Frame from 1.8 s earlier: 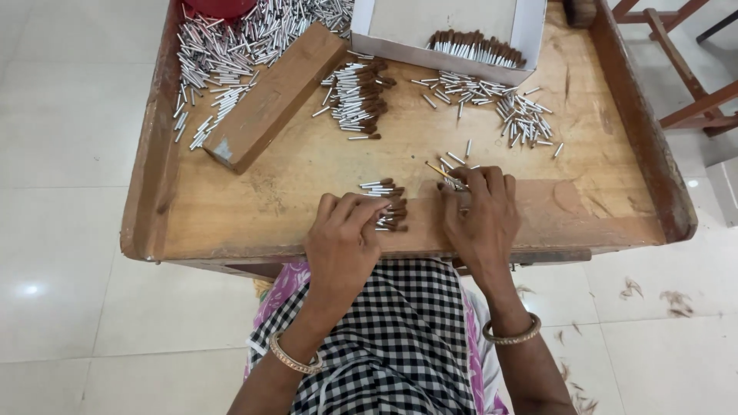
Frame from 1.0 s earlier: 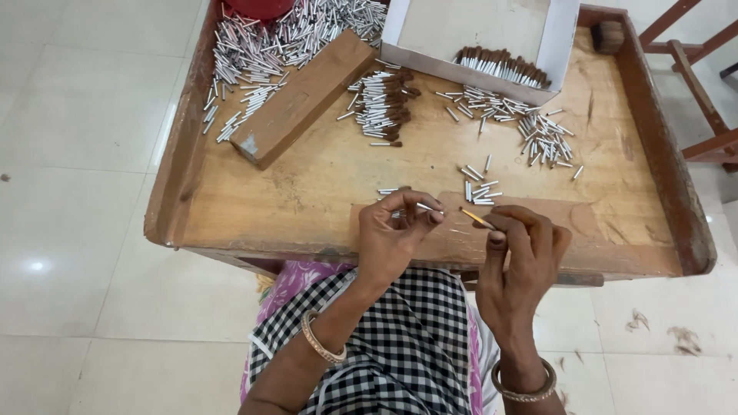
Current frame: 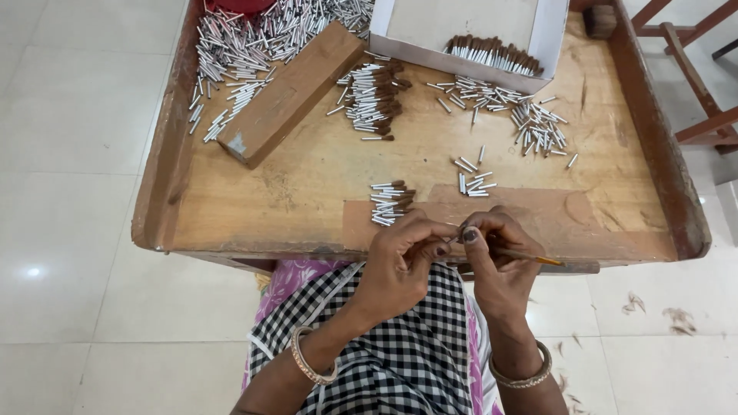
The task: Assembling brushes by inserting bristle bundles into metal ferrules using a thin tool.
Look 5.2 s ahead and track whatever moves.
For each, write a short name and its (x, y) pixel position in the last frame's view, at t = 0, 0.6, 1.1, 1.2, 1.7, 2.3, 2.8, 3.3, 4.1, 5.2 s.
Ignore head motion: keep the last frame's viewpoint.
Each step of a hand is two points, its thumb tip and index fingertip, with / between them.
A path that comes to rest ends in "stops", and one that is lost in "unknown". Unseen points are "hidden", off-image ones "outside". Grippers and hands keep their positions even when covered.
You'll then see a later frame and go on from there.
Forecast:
thin yellow-tipped tool: (521, 255) (460, 214) (453, 207) (464, 216) (468, 225) (457, 227) (500, 265) hidden hidden (518, 251)
metal ferrule with bristles: (452, 239) (403, 216) hidden hidden hidden hidden hidden hidden hidden hidden
metal ferrule with bristles: hidden hidden hidden (449, 207) (426, 203) (423, 203) (452, 243) (439, 231) hidden hidden
left hand: (438, 248)/(457, 237) (392, 225)/(406, 209) (427, 209)/(443, 191) (431, 211)/(446, 196) (435, 209)/(434, 208) (425, 213)/(428, 204) (439, 251)/(453, 236) (439, 243)/(443, 235) (437, 224)/(444, 215) (441, 249)/(457, 230)
right hand: (467, 230)/(464, 228) (467, 215)/(463, 210) (477, 198)/(463, 188) (479, 210)/(466, 196) (481, 229)/(469, 222) (467, 232)/(458, 224) (466, 233)/(466, 231) (448, 246)/(445, 234) (473, 227)/(465, 208) (466, 230)/(464, 228)

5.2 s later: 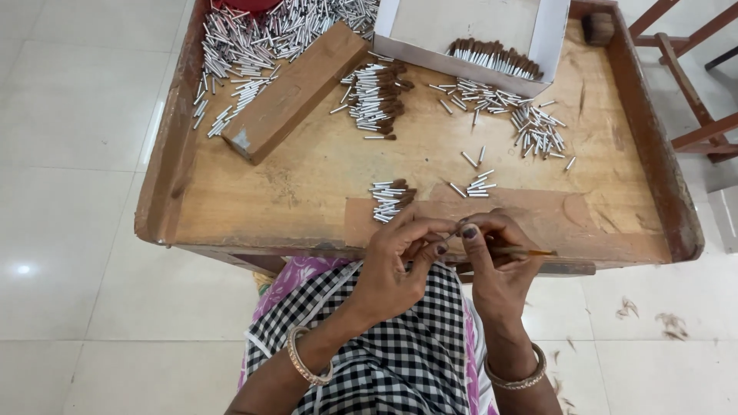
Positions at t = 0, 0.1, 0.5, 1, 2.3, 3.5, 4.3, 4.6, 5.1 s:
thin yellow-tipped tool: (517, 251) (507, 248) (454, 260) (461, 227) (510, 241) (474, 220) (459, 234) (479, 237) (517, 244)
metal ferrule with bristles: (453, 233) (448, 230) (420, 225) hidden hidden hidden hidden hidden hidden
metal ferrule with bristles: hidden hidden hidden hidden hidden (423, 200) (436, 219) (441, 220) (451, 239)
left hand: (441, 248)/(457, 229) (445, 245)/(452, 222) (427, 234)/(436, 230) (430, 226)/(446, 205) (440, 240)/(452, 228) (429, 203)/(429, 198) (440, 220)/(442, 214) (433, 227)/(441, 217) (424, 244)/(449, 229)
right hand: (466, 230)/(464, 228) (468, 227)/(465, 223) (445, 238)/(451, 239) (475, 219)/(461, 205) (469, 226)/(462, 226) (476, 225)/(475, 211) (467, 237)/(460, 226) (474, 225)/(470, 213) (469, 230)/(463, 229)

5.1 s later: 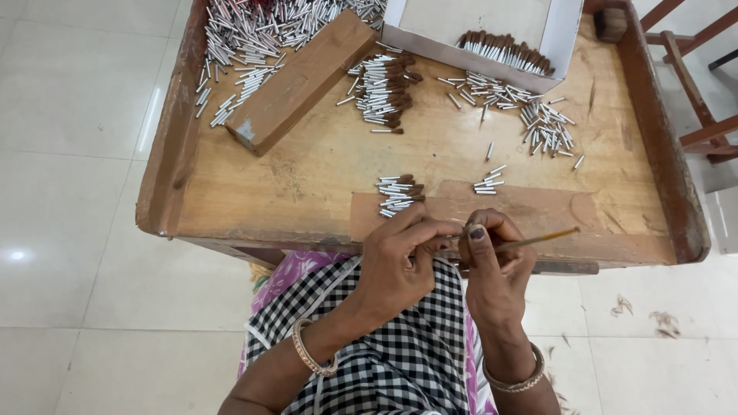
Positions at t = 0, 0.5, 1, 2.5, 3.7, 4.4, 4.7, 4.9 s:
thin yellow-tipped tool: (525, 242) hidden hidden (464, 222) (434, 254) (485, 222) (476, 221) (472, 226)
metal ferrule with bristles: (457, 236) (436, 215) (444, 221) hidden hidden hidden hidden hidden
metal ferrule with bristles: hidden hidden hidden hidden hidden (457, 213) (429, 201) (431, 207)
left hand: (429, 240)/(456, 226) (439, 228)/(440, 218) (438, 233)/(441, 225) (425, 203)/(425, 197) (411, 222)/(419, 204) (448, 204)/(450, 203) (437, 206)/(437, 199) (441, 209)/(440, 204)
right hand: (476, 227)/(469, 226) (457, 232)/(452, 218) (468, 227)/(461, 225) (486, 229)/(472, 217) (449, 234)/(447, 232) (474, 219)/(474, 200) (490, 227)/(479, 218) (488, 232)/(476, 222)

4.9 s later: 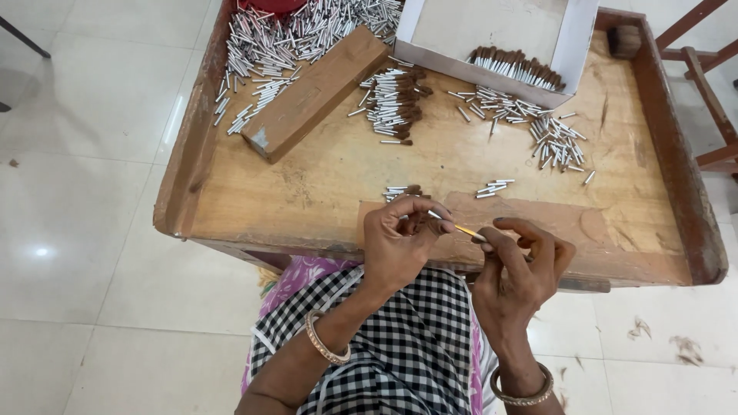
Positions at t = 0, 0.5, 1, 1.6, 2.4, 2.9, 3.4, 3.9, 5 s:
thin yellow-tipped tool: (479, 236) (500, 243) (525, 250) (493, 186) (481, 225) (502, 235) (524, 246) (475, 203) (478, 236)
metal ferrule with bristles: (438, 217) (458, 225) (452, 223) (410, 201) hidden hidden hidden hidden hidden
metal ferrule with bristles: hidden hidden hidden hidden (437, 207) (452, 209) (461, 226) (427, 209) hidden
left hand: (448, 219)/(447, 213) (451, 236)/(457, 219) (455, 238)/(462, 232) (397, 213)/(409, 197) (451, 215)/(449, 209) (448, 221)/(454, 206) (458, 240)/(466, 226) (411, 216)/(422, 203) (446, 224)/(445, 217)
right hand: (495, 243)/(483, 232) (481, 234)/(482, 221) (498, 236)/(479, 224) (508, 203)/(499, 186) (501, 235)/(488, 225) (485, 228)/(481, 221) (489, 232)/(480, 226) (469, 211)/(471, 204) (487, 241)/(477, 230)

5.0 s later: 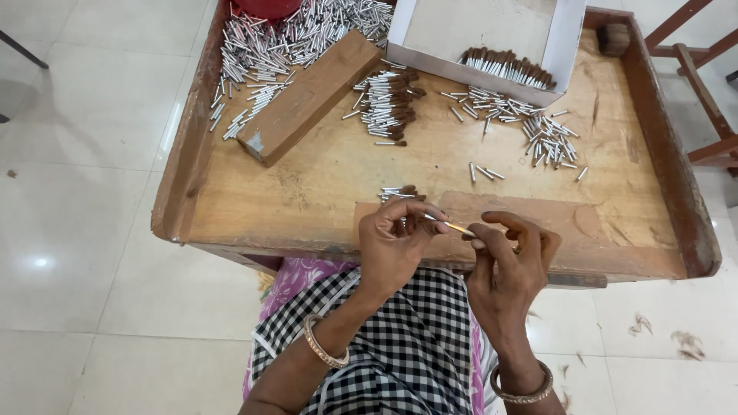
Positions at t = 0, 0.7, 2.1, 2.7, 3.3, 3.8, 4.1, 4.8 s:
thin yellow-tipped tool: (473, 234) hidden (471, 234) (528, 255) (501, 173) (485, 231) (477, 226) (525, 248)
metal ferrule with bristles: hidden hidden (432, 218) (457, 239) (422, 212) hidden hidden hidden
metal ferrule with bristles: hidden hidden hidden hidden hidden (464, 220) (429, 206) (462, 235)
left hand: (441, 223)/(440, 216) (449, 242)/(453, 238) (442, 222)/(440, 218) (443, 248)/(457, 237) (402, 217)/(416, 204) (460, 229)/(466, 214) (436, 209)/(437, 206) (448, 241)/(460, 234)
right hand: (482, 238)/(472, 228) (473, 236)/(463, 225) (487, 241)/(473, 229) (467, 235)/(464, 235) (503, 181)/(503, 173) (491, 226)/(482, 205) (493, 232)/(483, 223) (470, 229)/(468, 226)

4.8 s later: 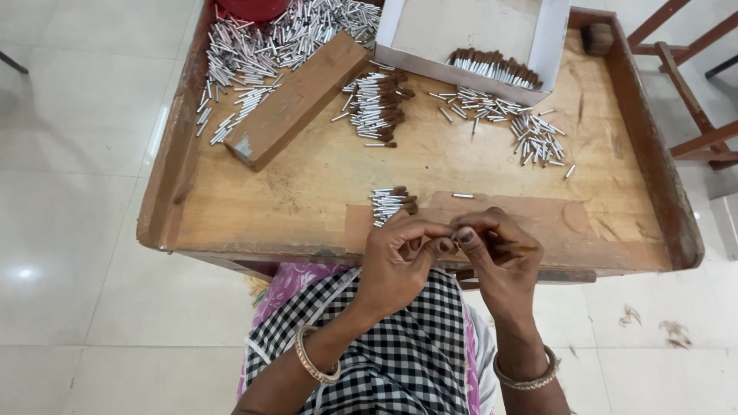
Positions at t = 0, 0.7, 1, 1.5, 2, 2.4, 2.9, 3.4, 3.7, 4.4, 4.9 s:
thin yellow-tipped tool: (515, 247) (466, 238) (450, 235) (482, 235) (467, 243) (472, 247) (459, 244) (523, 266) (531, 217) (545, 139) (468, 198)
metal ferrule with bristles: (453, 235) (439, 226) (409, 213) hidden hidden hidden hidden hidden hidden hidden hidden
metal ferrule with bristles: (462, 195) (462, 195) (462, 195) (451, 229) (421, 223) (418, 228) (433, 232) (452, 249) (434, 229) (408, 201) hidden
small bunch of metal ferrules: hidden hidden hidden hidden hidden hidden hidden (535, 153) (535, 153) (535, 148) (456, 206)
left hand: (440, 242)/(451, 235) (439, 235)/(446, 234) (392, 217)/(406, 208) (437, 219)/(440, 215) (437, 230)/(435, 226) (432, 234)/(432, 230) (443, 237)/(442, 227) (440, 262)/(455, 243) (437, 241)/(446, 241) (397, 208)/(402, 196) (426, 215)/(433, 196)
right hand: (461, 230)/(459, 226) (453, 245)/(452, 231) (460, 234)/(454, 227) (467, 229)/(469, 211) (483, 249)/(470, 237) (493, 257)/(477, 242) (465, 247)/(455, 238) (469, 242)/(465, 241) (467, 247)/(459, 234) (545, 153)/(552, 140) (474, 210)/(472, 197)

